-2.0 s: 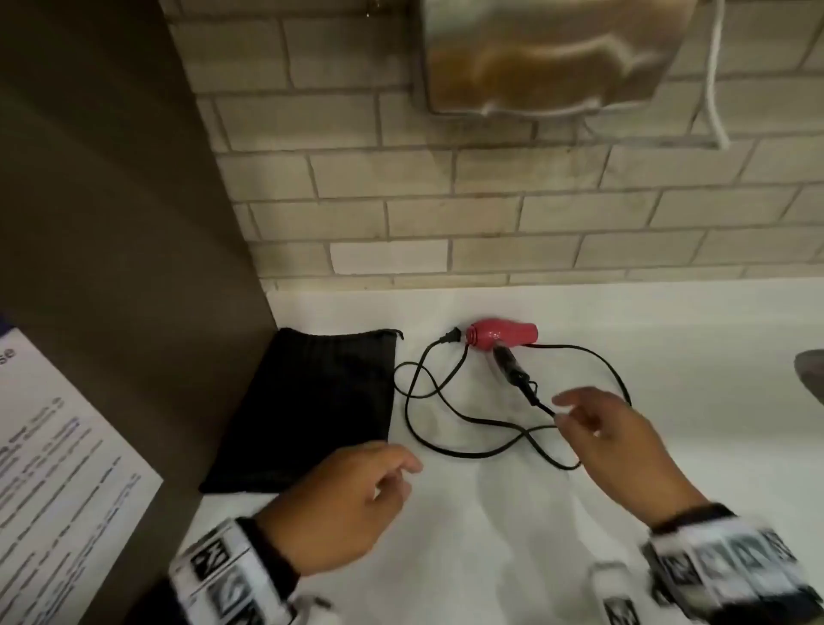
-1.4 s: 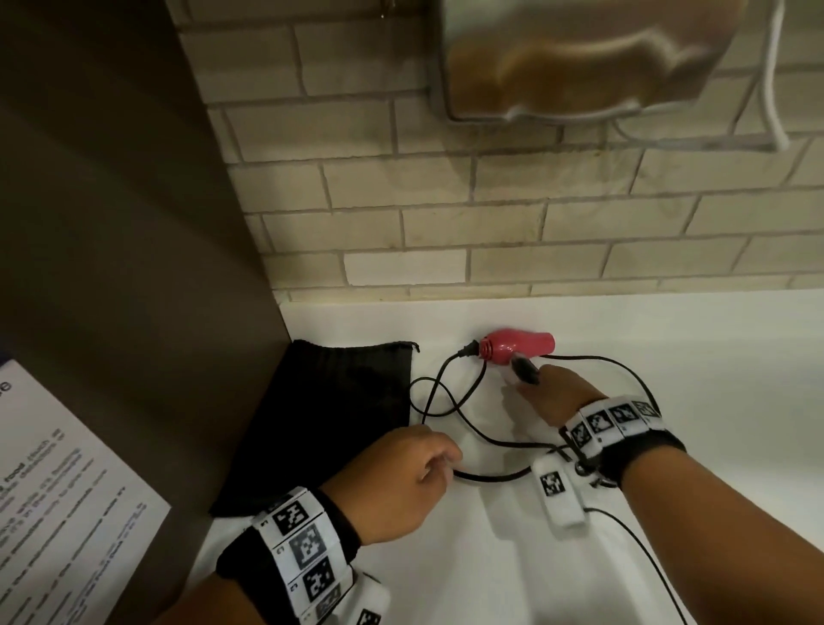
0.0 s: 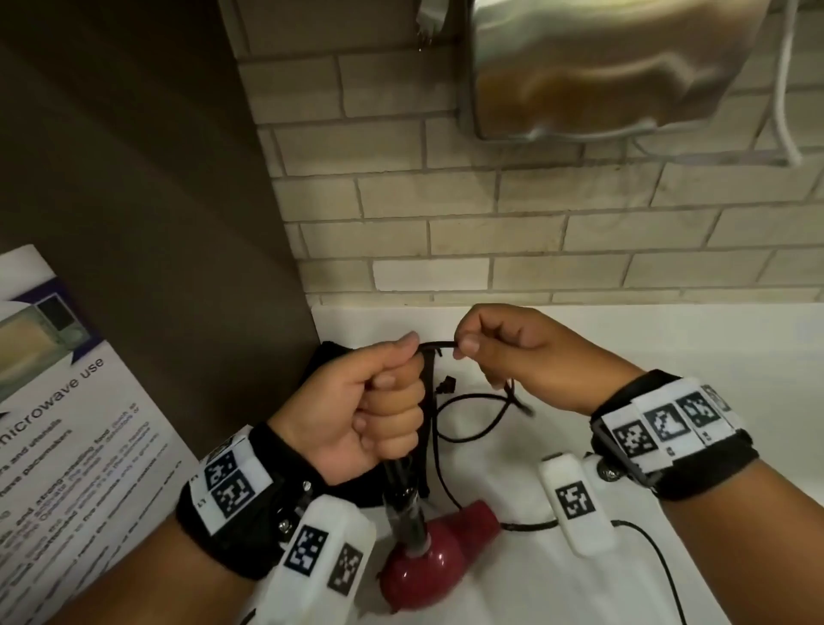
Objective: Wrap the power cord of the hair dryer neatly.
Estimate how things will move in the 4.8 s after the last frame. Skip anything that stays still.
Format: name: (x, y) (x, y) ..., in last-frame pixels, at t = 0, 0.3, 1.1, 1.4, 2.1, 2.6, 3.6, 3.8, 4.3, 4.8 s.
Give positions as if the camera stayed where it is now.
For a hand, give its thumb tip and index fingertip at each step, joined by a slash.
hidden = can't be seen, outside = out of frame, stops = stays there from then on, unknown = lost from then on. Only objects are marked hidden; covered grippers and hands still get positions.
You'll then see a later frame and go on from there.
red hair dryer with black cord: (429, 554) (408, 548) (434, 546) (447, 524) (413, 516) (413, 513) (462, 564) (436, 560) (414, 511) (391, 478)
left hand: (427, 349)/(377, 391) (390, 302)/(369, 354) (429, 310)/(440, 393) (394, 292)/(393, 353) (422, 314)/(436, 407) (354, 275)/(336, 334) (448, 335)/(398, 398) (440, 345)/(372, 394) (356, 273)/(420, 276) (441, 313)/(483, 398)
right hand: (461, 344)/(459, 358) (452, 372)/(461, 398) (438, 325)/(453, 316) (463, 365)/(472, 381) (432, 330)/(436, 324) (438, 416)/(432, 440) (442, 326)/(458, 349) (443, 334)/(453, 351) (481, 397)/(456, 398) (448, 371)/(451, 374)

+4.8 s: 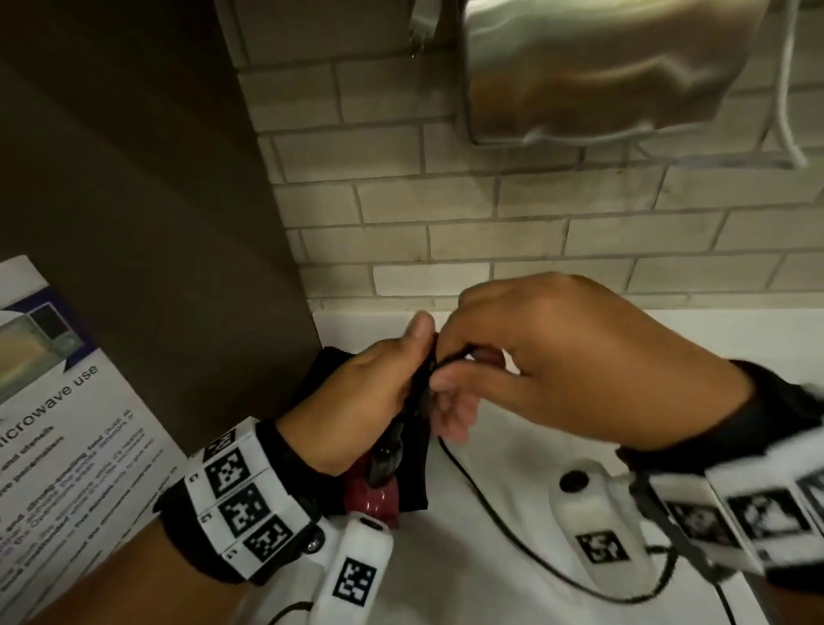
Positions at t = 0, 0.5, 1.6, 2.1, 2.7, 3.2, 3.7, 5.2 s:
red hair dryer with black cord: (375, 490) (448, 551) (419, 546) (389, 526) (384, 461) (429, 538) (396, 456) (452, 465)
left hand: (430, 322)/(471, 408) (394, 302)/(389, 383) (426, 304)/(392, 395) (361, 284)/(372, 325) (441, 310)/(449, 411) (352, 279)/(334, 346) (431, 309)/(468, 375) (436, 375)/(456, 354)
right hand: (431, 381)/(436, 384) (485, 345)/(481, 348) (449, 316)/(460, 321) (455, 421)/(446, 422) (435, 368)/(439, 357) (476, 375)/(484, 393) (452, 434)/(451, 435) (452, 339)/(443, 311)

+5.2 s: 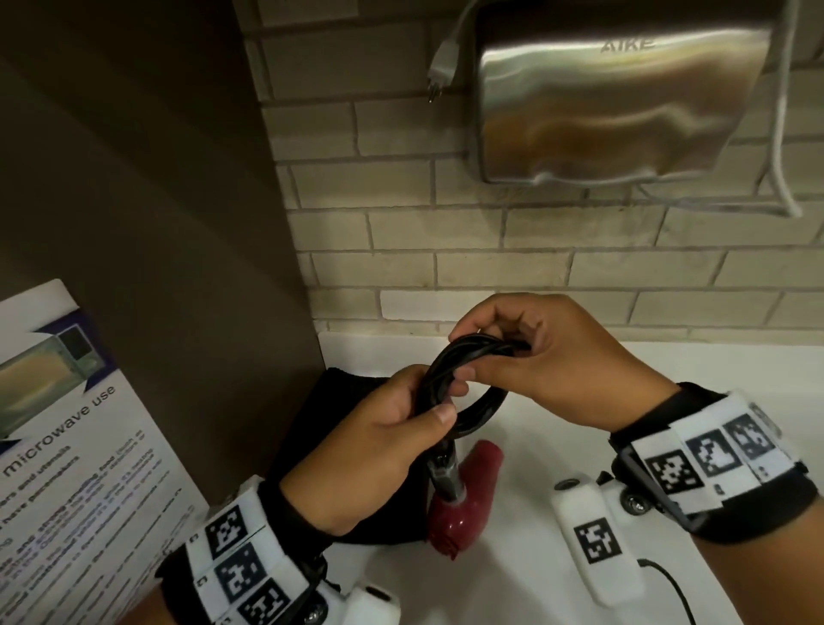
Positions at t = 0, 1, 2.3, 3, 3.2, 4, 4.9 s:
red hair dryer with black cord: (461, 497) (392, 531) (414, 519) (426, 530) (432, 541) (446, 516) (500, 508)
left hand: (447, 406)/(465, 385) (447, 377)/(442, 391) (411, 352)/(425, 320) (418, 345)/(432, 343) (437, 366)/(447, 362) (446, 352)/(468, 361) (464, 353)/(479, 346)
right hand: (463, 371)/(455, 343) (477, 297)/(442, 322) (495, 368)/(483, 361) (503, 392)/(500, 389) (498, 373)/(467, 363) (465, 375)/(439, 367) (491, 396)/(494, 346)

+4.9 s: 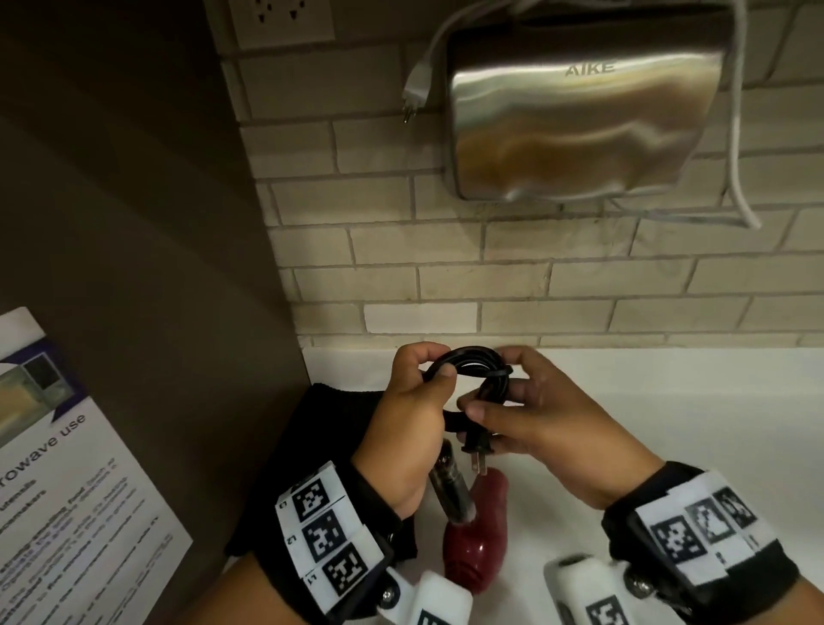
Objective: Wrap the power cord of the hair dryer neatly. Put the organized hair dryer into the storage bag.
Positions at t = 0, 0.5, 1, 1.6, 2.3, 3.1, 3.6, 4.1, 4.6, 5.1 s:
red hair dryer with black cord: (474, 528) (482, 536) (510, 497) (479, 481) stops
black drawstring storage bag: (332, 448) (332, 448) (332, 448) (332, 448) (347, 478) (355, 565) (320, 566) (366, 431) (366, 442) (410, 493)
left hand: (445, 368)/(459, 360) (467, 380)/(474, 373) (377, 492)/(384, 476) (337, 494)/(344, 479) (338, 474)/(340, 470) (358, 498)/(352, 512) (354, 424)/(363, 456) (350, 456)/(379, 440) (315, 431)/(352, 380) (356, 443)/(397, 452)
right hand: (472, 410)/(474, 360) (498, 419)/(487, 380) (593, 455)/(603, 420) (600, 431)/(602, 416) (373, 507)/(382, 487) (385, 489)/(401, 483) (324, 509)/(316, 509) (411, 462)/(407, 430) (402, 517)/(387, 431) (588, 513)/(551, 426)

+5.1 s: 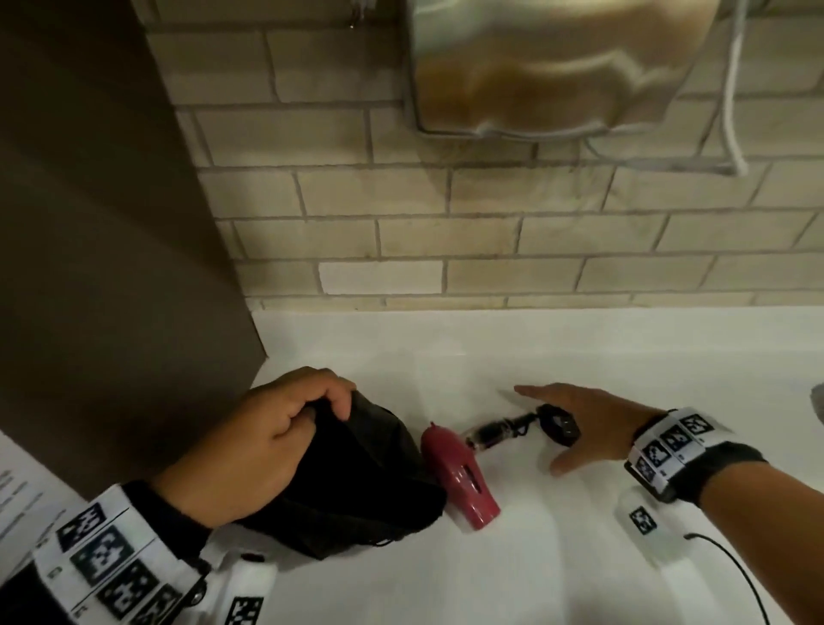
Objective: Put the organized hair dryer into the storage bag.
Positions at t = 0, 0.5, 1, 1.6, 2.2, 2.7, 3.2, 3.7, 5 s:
red hair dryer with black cord: (462, 468) (447, 471) (408, 522) hidden hidden hidden hidden hidden hidden
black drawstring storage bag: (354, 477) (346, 463) (341, 465) (320, 481) (356, 437) (357, 439) (405, 504) (251, 535) (328, 414)
left hand: (304, 416)/(348, 426) (308, 430)/(342, 355) (342, 465)/(369, 370) (424, 535)/(411, 398) (354, 412)/(351, 332) (338, 368)/(301, 403) (304, 447)/(248, 462) (141, 398)/(85, 433) (278, 339)/(271, 331)
right hand: (549, 474)/(515, 389) (529, 447)/(520, 447) (531, 439)/(519, 436) (401, 448)/(389, 463) (367, 397)/(342, 425) (407, 293)/(396, 317) (533, 346)/(490, 352) (411, 400)/(414, 382) (379, 347)/(385, 349)

